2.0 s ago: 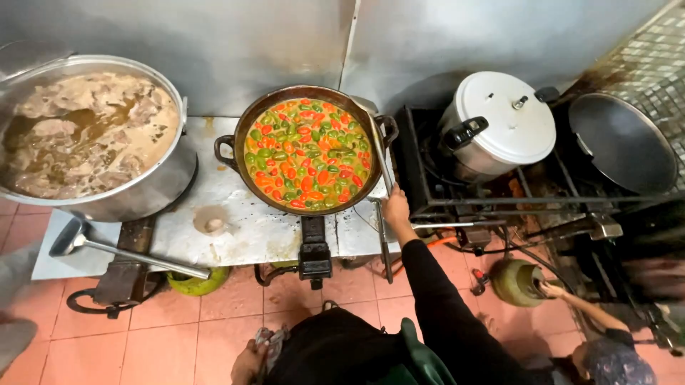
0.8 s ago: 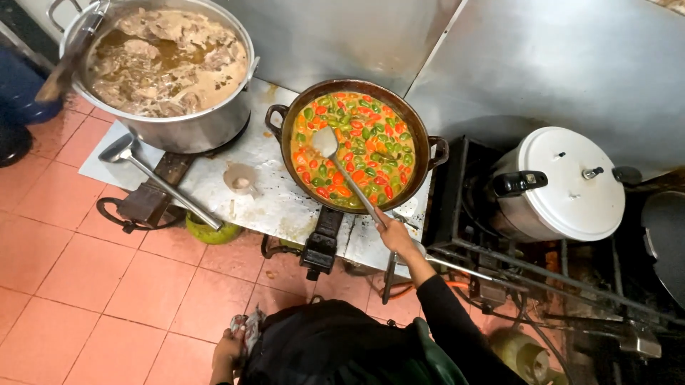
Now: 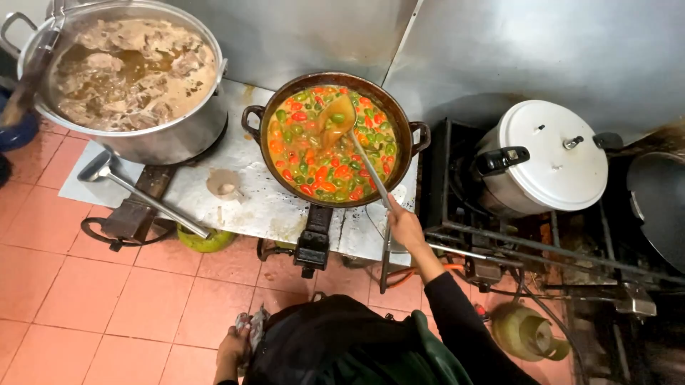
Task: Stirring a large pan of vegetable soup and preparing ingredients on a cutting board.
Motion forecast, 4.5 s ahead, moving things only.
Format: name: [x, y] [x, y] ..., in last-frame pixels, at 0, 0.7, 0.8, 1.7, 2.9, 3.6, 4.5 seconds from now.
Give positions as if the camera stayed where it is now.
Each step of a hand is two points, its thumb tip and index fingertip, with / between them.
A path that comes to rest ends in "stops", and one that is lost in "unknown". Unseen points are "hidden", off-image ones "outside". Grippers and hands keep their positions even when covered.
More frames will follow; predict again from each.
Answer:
long metal spatula: [362, 155] [334, 183] [338, 182] [330, 192] [388, 191] [361, 164] [403, 99]
grey patterned cloth rag: [253, 328] [251, 328] [251, 328] [253, 327] [255, 317] [234, 314] [236, 293]
left hand: [248, 324]/[240, 330] [247, 323]/[238, 329] [246, 324]/[238, 331] [249, 324]/[240, 329] [250, 315]/[242, 322] [232, 308]/[223, 314] [236, 288]/[228, 291]
right hand: [391, 217]/[390, 195] [381, 234]/[375, 214] [382, 230]/[376, 210] [361, 228]/[357, 213] [408, 225]/[403, 206] [382, 218]/[382, 199] [410, 194]/[421, 182]

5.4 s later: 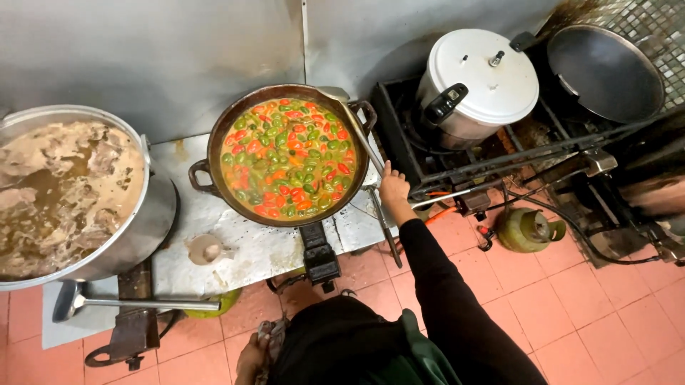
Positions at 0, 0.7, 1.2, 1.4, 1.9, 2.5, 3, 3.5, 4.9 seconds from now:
long metal spatula: [359, 130] [361, 153] [361, 153] [361, 153] [361, 153] hidden hidden hidden hidden
grey patterned cloth rag: [272, 338] [250, 358] [247, 361] [261, 356] [385, 333] [511, 368] [601, 341] outside outside
left hand: [268, 334]/[263, 333] [244, 358]/[240, 357] [245, 361]/[240, 358] [261, 350]/[253, 352] [400, 329]/[394, 323] [559, 368]/[549, 359] [681, 351]/[662, 348] outside outside
right hand: [382, 186]/[390, 160] [337, 326]/[337, 321] [355, 313]/[354, 309] [352, 332]/[349, 325] [465, 324]/[480, 310] [597, 372]/[620, 362] outside outside outside

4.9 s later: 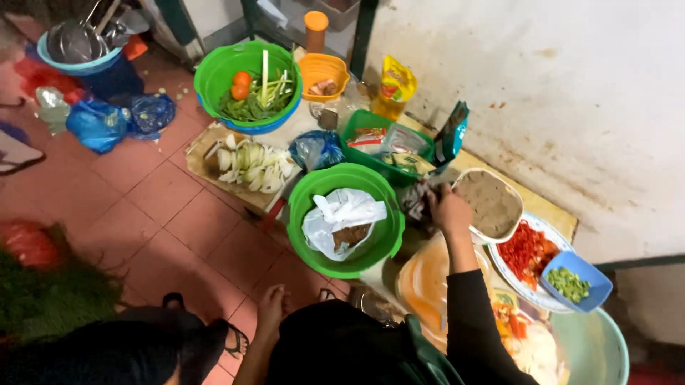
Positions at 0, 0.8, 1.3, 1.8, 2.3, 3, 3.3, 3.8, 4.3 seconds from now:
green colander of green onions and tomatoes: [247, 84] [247, 84] [243, 79] [267, 104] [259, 97] [273, 111] [277, 114] [247, 82] [244, 77]
left hand: [281, 290]/[285, 286] [257, 242]/[262, 241] [155, 225]/[164, 224] [168, 190]/[176, 190] [188, 177]/[195, 178] [177, 131]/[184, 137] [175, 125]/[183, 128] [188, 135]/[194, 138] [200, 95]/[200, 104]
right hand: [430, 193]/[443, 191] [324, 170]/[328, 158] [243, 114]/[244, 99] [259, 117]/[261, 109] [268, 93]/[272, 102] [273, 117]/[278, 123] [277, 123]/[281, 125] [255, 74]/[264, 73] [261, 77]/[263, 64]

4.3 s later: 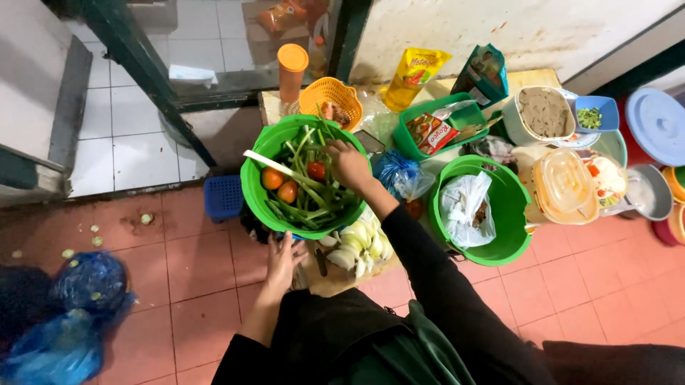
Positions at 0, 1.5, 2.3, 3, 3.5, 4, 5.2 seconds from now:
green colander of green onions and tomatoes: [306, 175] [319, 162] stops
flat metal grater: [368, 143] [368, 143] [368, 143] [378, 150] [431, 131] [490, 141] hidden
wooden cutting board: [345, 257] [345, 257] [358, 248] [348, 249] [358, 254] stops
left hand: [288, 229]/[269, 234] [367, 241]/[357, 232] [358, 277]/[329, 259] [343, 289]/[323, 263] [346, 292]/[323, 263] [345, 290]/[322, 262] [351, 286]/[325, 263]
right hand: [334, 163]/[323, 150] [455, 237]/[452, 231] [424, 234]/[424, 233] [401, 166]/[402, 167] [488, 152]/[483, 152] [536, 151]/[537, 147] [454, 163]/[459, 145]

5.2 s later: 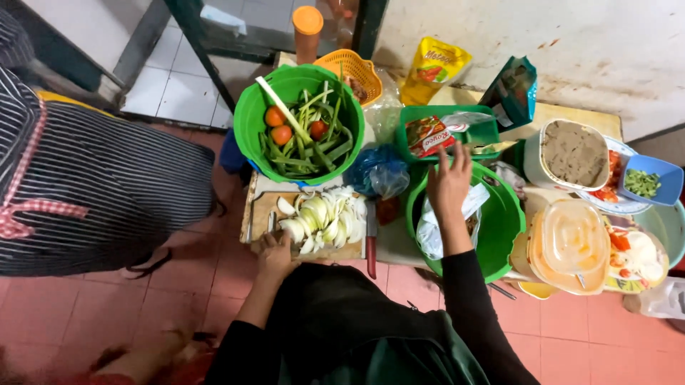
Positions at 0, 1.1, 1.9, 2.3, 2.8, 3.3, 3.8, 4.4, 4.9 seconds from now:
pile of sliced onion: [324, 219] [325, 224] [320, 233] [325, 222] [322, 228] stops
left hand: [301, 261]/[284, 230] [308, 209]/[314, 197] [325, 216]/[326, 207] [313, 219]/[316, 208] [318, 196]/[315, 193] [314, 211]/[316, 207] [315, 236]/[312, 218] [308, 231]/[304, 215] [310, 238]/[305, 223]
right hand: [431, 166]/[439, 146] [353, 214]/[360, 195] [334, 215]/[333, 205] [325, 234]/[327, 229] [334, 193]/[340, 192] [340, 200]/[336, 195] [317, 234]/[317, 229] [330, 190]/[328, 183] [338, 199]/[333, 196]

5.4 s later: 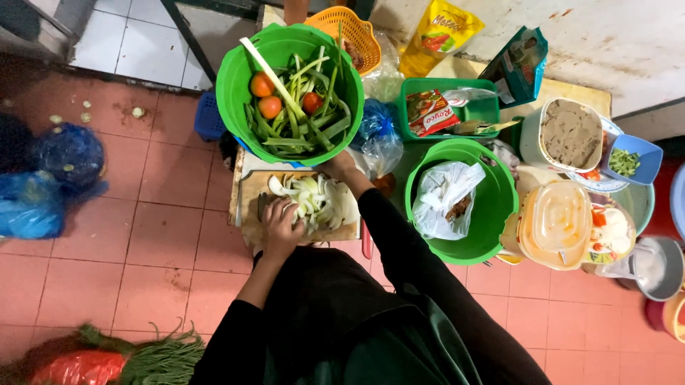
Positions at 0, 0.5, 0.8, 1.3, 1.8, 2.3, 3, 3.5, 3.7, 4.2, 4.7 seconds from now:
pile of sliced onion: [314, 200] [319, 196] [323, 196] [329, 202] [326, 199] [322, 200] [317, 197] [312, 205] [305, 205] [323, 202] [323, 202]
left hand: [302, 216]/[297, 203] [307, 210]/[305, 195] [313, 201]/[312, 186] [343, 199]/[345, 184] [321, 200]/[322, 184] [303, 201]/[307, 188] [300, 208]/[303, 190] [294, 214]/[295, 195] [298, 219]/[295, 200] [308, 241]/[317, 217] [304, 244]/[315, 219]
right hand: [316, 170]/[324, 163] [318, 214]/[317, 208] [322, 224]/[318, 209] [358, 202]/[359, 172] [358, 202]/[352, 184] [350, 198]/[354, 187] [315, 205]/[314, 190] [345, 169]/[344, 167] [344, 167]/[343, 164] [367, 213]/[365, 202] [357, 216]/[357, 206]

